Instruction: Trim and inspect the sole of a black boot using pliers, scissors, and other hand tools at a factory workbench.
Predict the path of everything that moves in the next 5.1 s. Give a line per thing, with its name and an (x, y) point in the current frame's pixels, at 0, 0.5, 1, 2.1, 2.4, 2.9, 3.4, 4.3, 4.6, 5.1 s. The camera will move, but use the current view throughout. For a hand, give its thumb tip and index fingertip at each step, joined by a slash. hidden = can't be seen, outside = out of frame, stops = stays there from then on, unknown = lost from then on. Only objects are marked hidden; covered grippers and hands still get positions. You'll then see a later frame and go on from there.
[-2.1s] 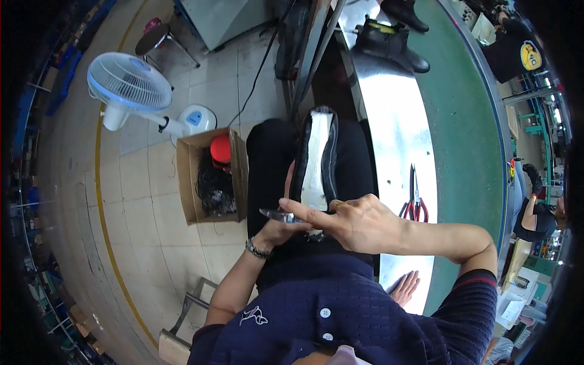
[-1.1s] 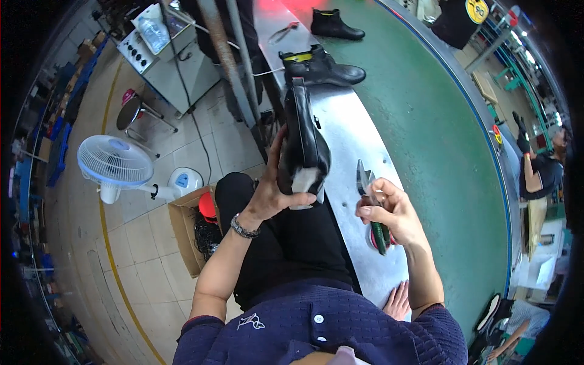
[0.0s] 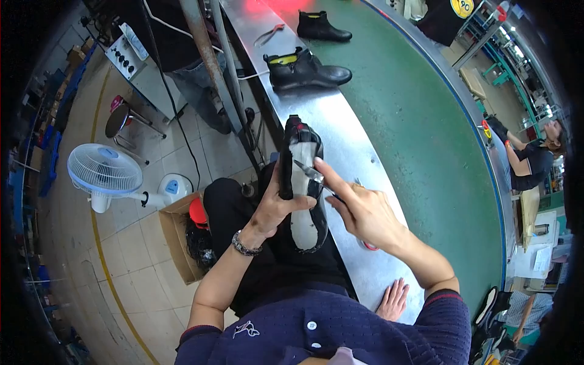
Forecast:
black ankle boot on a yellow last: (303, 182) (297, 163) (271, 162) (308, 187) (310, 214) (317, 227) (331, 162) (439, 140) stops
green-handled lasting pliers: (321, 181) (334, 143) (337, 148) (362, 222) (362, 241) (347, 199) (350, 203) (356, 213) stops
left hand: (314, 205)/(294, 156) (309, 208)/(266, 138) (302, 212)/(252, 142) (313, 222)/(289, 155) (308, 234)/(286, 181) (307, 247)/(294, 200) (339, 218)/(326, 167) (346, 266)/(368, 237) (331, 292)/(368, 287) (313, 331)/(324, 336)
right hand: (335, 201)/(321, 163) (338, 123)/(325, 128) (339, 130)/(327, 141) (329, 213)/(354, 241) (346, 219)/(349, 249) (351, 205)/(355, 183) (355, 233)/(360, 183) (375, 155)/(383, 137) (310, 159)/(312, 133) (311, 177)/(310, 154)

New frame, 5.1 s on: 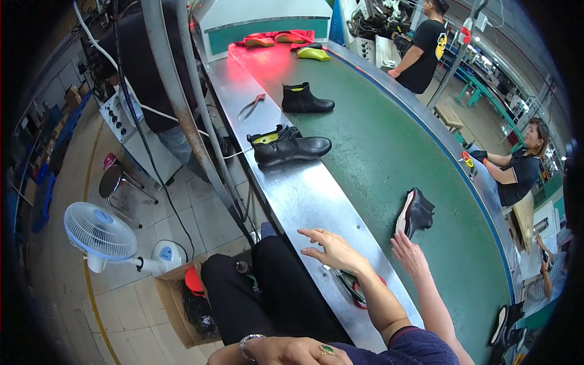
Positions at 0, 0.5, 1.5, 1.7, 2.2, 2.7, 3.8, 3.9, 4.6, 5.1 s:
black ankle boot on a yellow last: (287, 148) (287, 148) (298, 155) (300, 152) (296, 153) (300, 161) (341, 209) (343, 221) (332, 236) (328, 241)
left hand: outside (294, 201)/(297, 182) (285, 161)/(285, 155) (282, 164)/(283, 156) (284, 172)/(274, 153) (292, 176)/(280, 162) (326, 221)/(318, 200) (330, 206)/(322, 176) (330, 189)/(324, 182) (307, 194)/(310, 200)
right hand: (304, 252)/(302, 230) (323, 262)/(320, 246) (350, 248)/(344, 246) (350, 247)/(345, 245) (349, 249)/(344, 247) (373, 328)/(358, 322) (368, 209)/(319, 208) (371, 218)/(314, 225) (355, 226)/(309, 239) (342, 228)/(307, 247)

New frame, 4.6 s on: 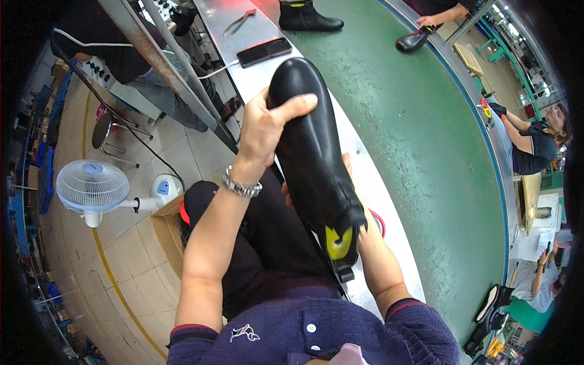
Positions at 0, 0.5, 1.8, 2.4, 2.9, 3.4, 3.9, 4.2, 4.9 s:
black ankle boot on a yellow last: (315, 160) (313, 165) (342, 162) (328, 146) (308, 136) (310, 147) (299, 124) stops
left hand: (312, 99)/(306, 91) (288, 108)/(294, 116) (326, 134)/(343, 114) (314, 124)/(307, 105) (284, 107)/(283, 84) (281, 116)/(268, 84) (287, 93)/(279, 84) (296, 99)/(269, 88) (283, 96)/(269, 83)
right hand: (347, 149)/(291, 163) (331, 150)/(288, 172) (337, 185)/(315, 185) (356, 193)/(335, 184) (354, 177)/(308, 177) (317, 190)/(324, 164) (303, 164)/(318, 143) (303, 158)/(315, 133) (300, 161)/(318, 134)

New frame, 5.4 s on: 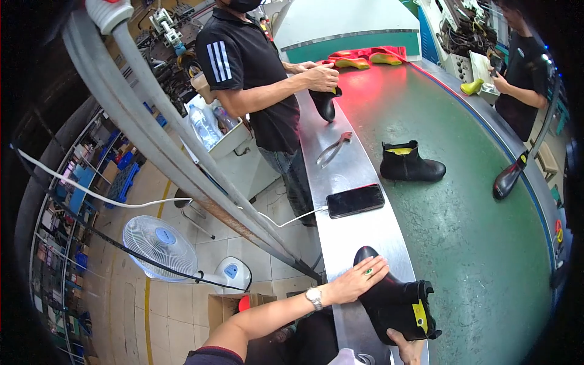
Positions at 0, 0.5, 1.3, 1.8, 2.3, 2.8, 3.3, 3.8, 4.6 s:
black ankle boot on a yellow last: (392, 299) (382, 303) (398, 306) (386, 311) (385, 321) outside outside outside outside
left hand: (366, 283)/(390, 265) (362, 281)/(367, 257) (387, 286)/(372, 243) (364, 350)/(379, 274) (366, 348)/(372, 286) outside/(277, 348) outside/(268, 352) outside outside/(283, 363)
right hand: (387, 324)/(400, 307) (367, 341)/(374, 336) (395, 331)/(405, 317) outside/(404, 328) outside/(401, 339) outside outside outside (379, 364)/(390, 354)

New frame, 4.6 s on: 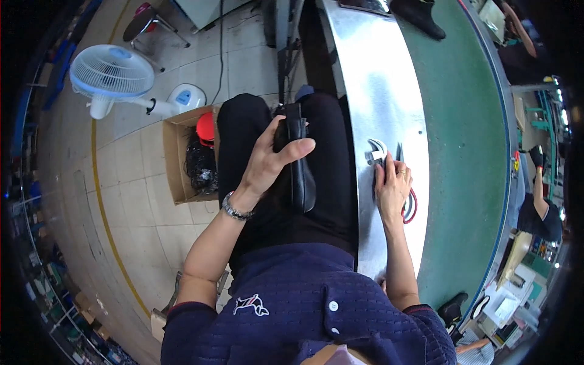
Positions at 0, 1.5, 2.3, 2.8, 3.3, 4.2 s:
green-handled lasting pliers: (383, 164) (334, 212) (335, 213) (333, 216) (338, 208) (343, 205)
left hand: (312, 144)/(302, 130) (298, 141)/(295, 131) (305, 139)/(299, 125) (303, 147)/(296, 133) (300, 140)/(296, 127) (303, 136)/(302, 137)
right hand: (379, 166)/(390, 154) (301, 187)/(334, 219) (314, 183)/(320, 219) (311, 190)/(320, 227) (318, 187)/(332, 226) (321, 186)/(346, 224)

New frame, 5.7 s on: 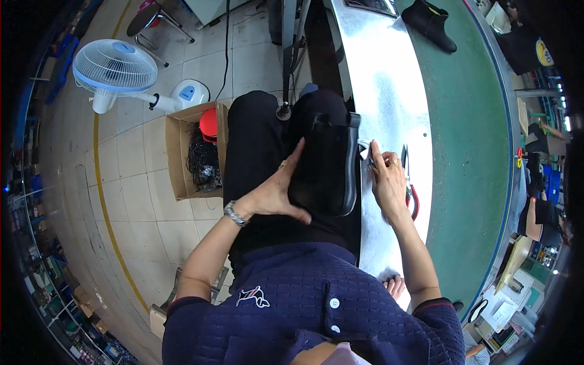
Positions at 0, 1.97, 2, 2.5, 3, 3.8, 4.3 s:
black ankle boot on a yellow last: (327, 167) (284, 152) (284, 152) (286, 168) (285, 161) (291, 151) (294, 148)
green-handled lasting pliers: (372, 164) (301, 143) (299, 142) (259, 130) (256, 127) (311, 202) (291, 198)
left hand: (312, 213)/(304, 137) (297, 208)/(295, 184) (296, 208)/(295, 185) (296, 207)/(294, 184) (297, 207)/(293, 183) (294, 214)/(304, 181) (294, 210)/(280, 150)
right hand: (375, 170)/(377, 143) (295, 115)/(294, 146) (294, 111)/(294, 143) (236, 109)/(255, 138) (233, 118)/(256, 146) (318, 223)/(308, 180) (294, 217)/(288, 169)

